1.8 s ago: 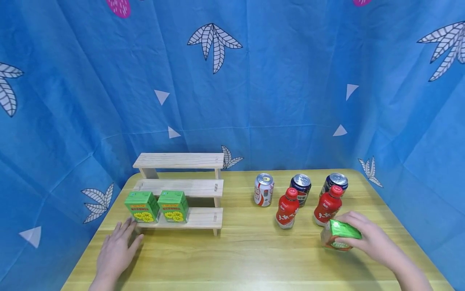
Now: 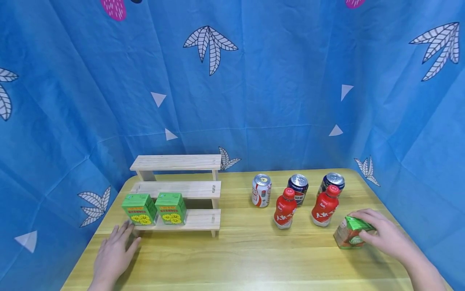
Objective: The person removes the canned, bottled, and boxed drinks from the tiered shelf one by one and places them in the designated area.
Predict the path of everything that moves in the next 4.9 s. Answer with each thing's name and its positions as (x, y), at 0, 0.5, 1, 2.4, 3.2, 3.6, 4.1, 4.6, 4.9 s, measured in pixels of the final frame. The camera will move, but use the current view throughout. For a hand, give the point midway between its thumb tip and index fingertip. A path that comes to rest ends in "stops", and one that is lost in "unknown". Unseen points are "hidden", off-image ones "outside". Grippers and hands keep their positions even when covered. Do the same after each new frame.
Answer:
right hand: (353, 222) (352, 223) (343, 214) (258, 210) (217, 213) (201, 210) (187, 205) (176, 202) (172, 199)

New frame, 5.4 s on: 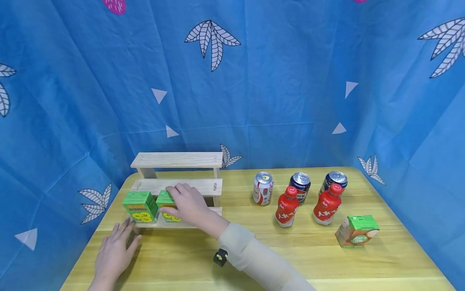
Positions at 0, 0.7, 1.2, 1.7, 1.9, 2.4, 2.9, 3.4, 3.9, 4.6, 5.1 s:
green carton with yellow flowers: (171, 206) (173, 210) (179, 214) (189, 220) (195, 222) (211, 226) (230, 229) (246, 231) (261, 233) (282, 234) (300, 234)
right hand: (166, 199) (169, 203) (174, 208) (184, 214) (189, 218) (205, 221) (223, 223) (238, 225) (253, 227) (275, 227) (293, 227)

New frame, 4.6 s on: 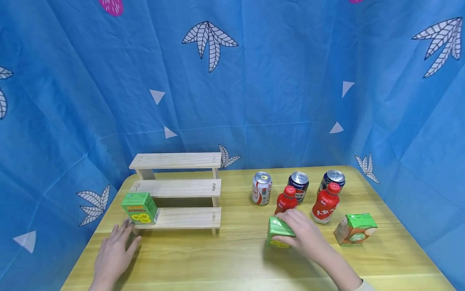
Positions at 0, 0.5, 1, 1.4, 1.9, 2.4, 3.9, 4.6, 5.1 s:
green carton with yellow flowers: (281, 233) (299, 232) (310, 232) (314, 231) stops
right hand: (274, 226) (292, 225) (304, 225) (308, 225) (308, 225) (309, 222) (290, 216) (253, 215) (223, 219)

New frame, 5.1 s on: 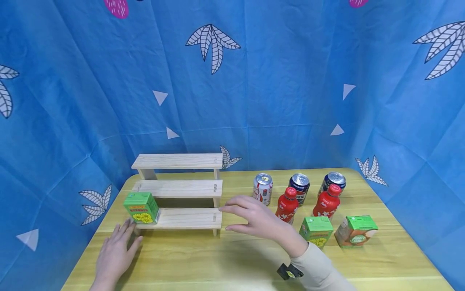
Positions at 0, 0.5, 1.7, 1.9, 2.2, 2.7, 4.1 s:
right hand: (225, 219) (203, 218) (164, 207) (159, 204) (153, 200) (145, 200) (146, 201)

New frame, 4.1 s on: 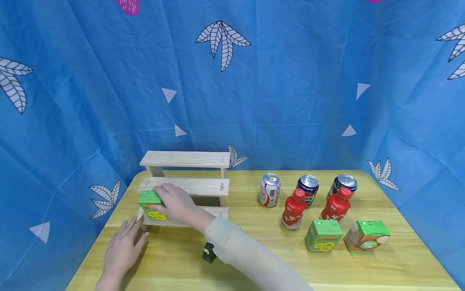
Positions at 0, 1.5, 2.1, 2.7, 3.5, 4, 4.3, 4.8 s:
green carton with yellow flowers: (154, 205) (176, 209) (193, 212) (211, 218) (236, 226) (248, 230) (256, 232) (264, 234)
right hand: (153, 198) (176, 202) (193, 206) (211, 212) (236, 221) (247, 225) (255, 228) (264, 229)

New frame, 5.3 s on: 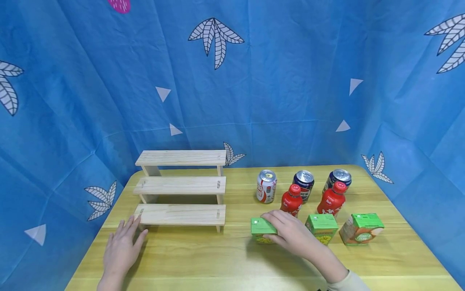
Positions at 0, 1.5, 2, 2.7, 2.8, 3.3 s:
right hand: (263, 225) (270, 223) (271, 220) stops

